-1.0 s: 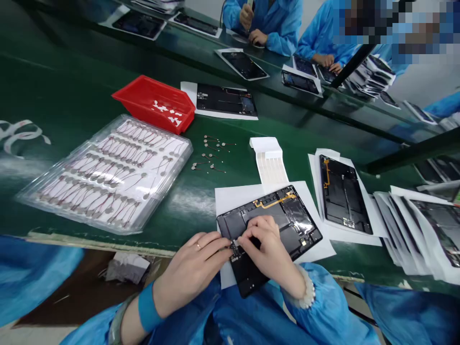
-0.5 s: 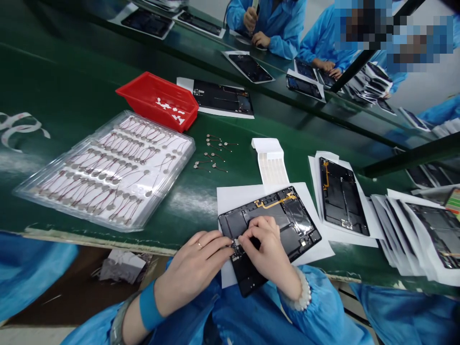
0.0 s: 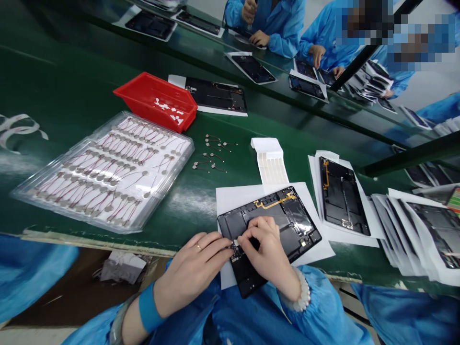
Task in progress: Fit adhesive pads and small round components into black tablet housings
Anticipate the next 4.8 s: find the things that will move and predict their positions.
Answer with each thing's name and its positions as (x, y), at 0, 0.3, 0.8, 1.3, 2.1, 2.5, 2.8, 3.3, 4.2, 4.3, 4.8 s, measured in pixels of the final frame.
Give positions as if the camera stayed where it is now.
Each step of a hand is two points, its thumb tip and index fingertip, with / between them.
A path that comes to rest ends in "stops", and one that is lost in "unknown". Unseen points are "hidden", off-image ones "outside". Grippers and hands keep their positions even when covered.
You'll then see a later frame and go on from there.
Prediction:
left hand: (227, 258)/(233, 253) (228, 265)/(236, 256) (234, 261)/(238, 255) (236, 260)/(236, 253) (228, 211)/(225, 214) (230, 256)/(232, 257) (232, 253)/(236, 252) (193, 172)/(197, 162) (209, 179)/(208, 181) (206, 179)/(204, 182) (273, 228)/(271, 238)
right hand: (241, 237)/(243, 247) (243, 236)/(244, 247) (268, 213)/(262, 207) (260, 216)/(256, 215) (261, 217)/(256, 217) (260, 217)/(256, 219) (260, 217)/(257, 220) (261, 220)/(256, 222) (264, 221)/(259, 225) (263, 222)/(258, 225) (266, 235)/(269, 243)

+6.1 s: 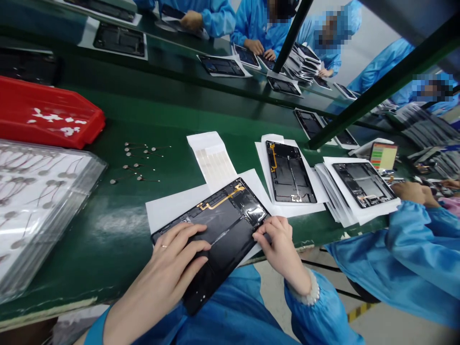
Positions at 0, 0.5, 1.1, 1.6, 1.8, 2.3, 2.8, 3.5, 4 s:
black tablet housing: (212, 240) (211, 240) (212, 240) (209, 231) stops
left hand: (201, 257)/(209, 249) (192, 258)/(201, 248) (200, 272)/(208, 262) (235, 275)/(241, 261) (237, 275)/(240, 261) (239, 266)/(250, 253) (235, 269)/(242, 266) (228, 267)/(242, 262) (229, 278)/(244, 264)
right hand: (256, 232)/(257, 238) (254, 233)/(262, 235) (270, 196)/(268, 196) (258, 229)/(258, 235) (260, 230)/(258, 237) (262, 229)/(262, 237) (265, 231)/(262, 239) (261, 228)/(259, 234) (258, 225)/(255, 231)

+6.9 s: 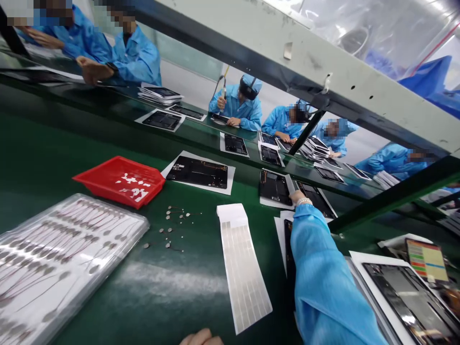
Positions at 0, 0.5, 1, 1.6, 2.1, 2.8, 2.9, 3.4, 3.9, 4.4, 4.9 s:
black tablet housing: (275, 187) (288, 227) (229, 340) (222, 330) (222, 330) (220, 325) (220, 327) (224, 327) (224, 344) stops
white paper liner: (277, 191) (288, 240) outside outside outside outside outside outside outside stops
white sheet of adhesive pads: (242, 265) (242, 265) (242, 265) (242, 265) (242, 265) (242, 265) (242, 265) (242, 265) (240, 242) stops
small round wired component: hidden hidden hidden (166, 251) outside outside outside outside stops
right hand: (290, 178)/(290, 176) (311, 260)/(309, 243) outside/(280, 344) (173, 259)/(166, 251) outside outside outside outside (246, 224)/(243, 225) (234, 227)/(234, 225) (235, 232)/(236, 233)

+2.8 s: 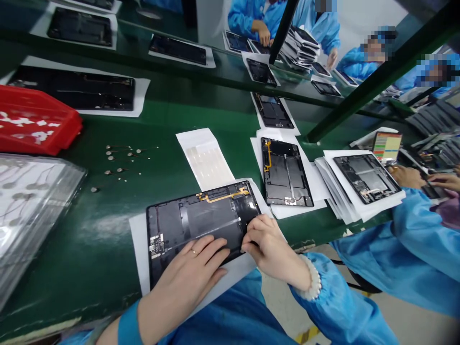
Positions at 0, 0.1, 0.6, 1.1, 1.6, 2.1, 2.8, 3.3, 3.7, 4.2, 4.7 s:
black tablet housing: (205, 228) (204, 229) (204, 228) (206, 238) stops
white paper liner: (203, 243) (203, 244) (204, 248) (214, 245) stops
white sheet of adhesive pads: (206, 159) (206, 159) (206, 159) (209, 164) (210, 166) (209, 167) (211, 166) (210, 167) (210, 167) (210, 168) (210, 163)
left hand: (226, 265)/(229, 254) (226, 265)/(229, 254) (213, 262)/(218, 249) (198, 153)/(180, 128) (196, 152)/(194, 154) (198, 154)/(195, 159) (199, 159)/(197, 162) (196, 159)/(197, 165) (198, 160)/(197, 166) (198, 162)/(196, 165) (163, 206)/(172, 199)
right hand: (246, 243)/(245, 249) (245, 244)/(244, 249) (246, 228)/(251, 228) (209, 144)/(207, 146) (200, 152)/(199, 150) (199, 155)/(203, 158) (208, 154)/(207, 156) (204, 157)/(203, 158) (205, 159)/(206, 160) (205, 158)/(208, 160) (202, 193)/(211, 199)

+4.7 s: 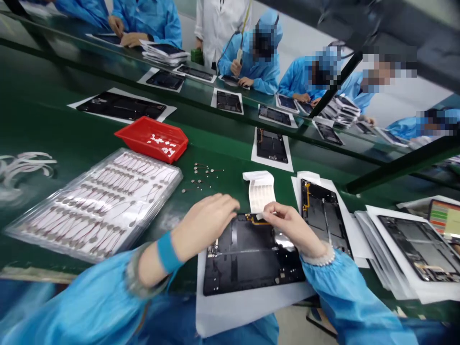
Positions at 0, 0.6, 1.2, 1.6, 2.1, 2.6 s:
small adhesive pad: (259, 217) (219, 261) (218, 262) (219, 262) (219, 261) hidden
left hand: (232, 215)/(237, 212) (212, 300)/(216, 286) (207, 292)/(213, 279) (209, 293)/(213, 280) (211, 292)/(213, 283) (214, 292)/(213, 277)
right hand: (261, 213)/(265, 220) (225, 257)/(224, 266) (223, 257)/(221, 265) (223, 256)/(222, 266) (238, 242)/(237, 246) (242, 245)/(240, 247)

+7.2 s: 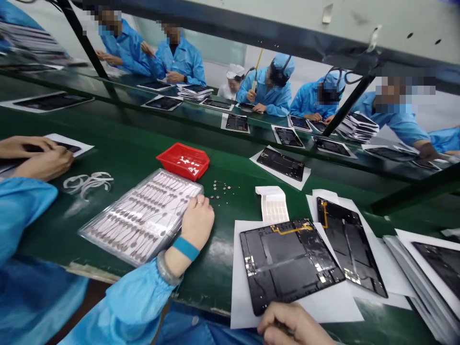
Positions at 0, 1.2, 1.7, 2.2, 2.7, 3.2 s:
black tablet housing: (289, 263) (289, 263) (289, 263) (273, 264) stops
white paper liner: (293, 273) (293, 273) (293, 273) (280, 262) (292, 259) (292, 259)
small round wired component: hidden (309, 301) (307, 300) (331, 290) (308, 300) (323, 299)
left hand: (208, 208)/(212, 212) (312, 306)/(307, 305) (308, 305)/(301, 307) (266, 308)/(280, 304) (314, 293)/(303, 322) (301, 305)/(300, 294)
right hand: (265, 332)/(264, 340) (316, 298)/(313, 309) (315, 298)/(316, 314) (337, 286)/(334, 293) (313, 300)/(309, 304) (325, 299)/(324, 308)

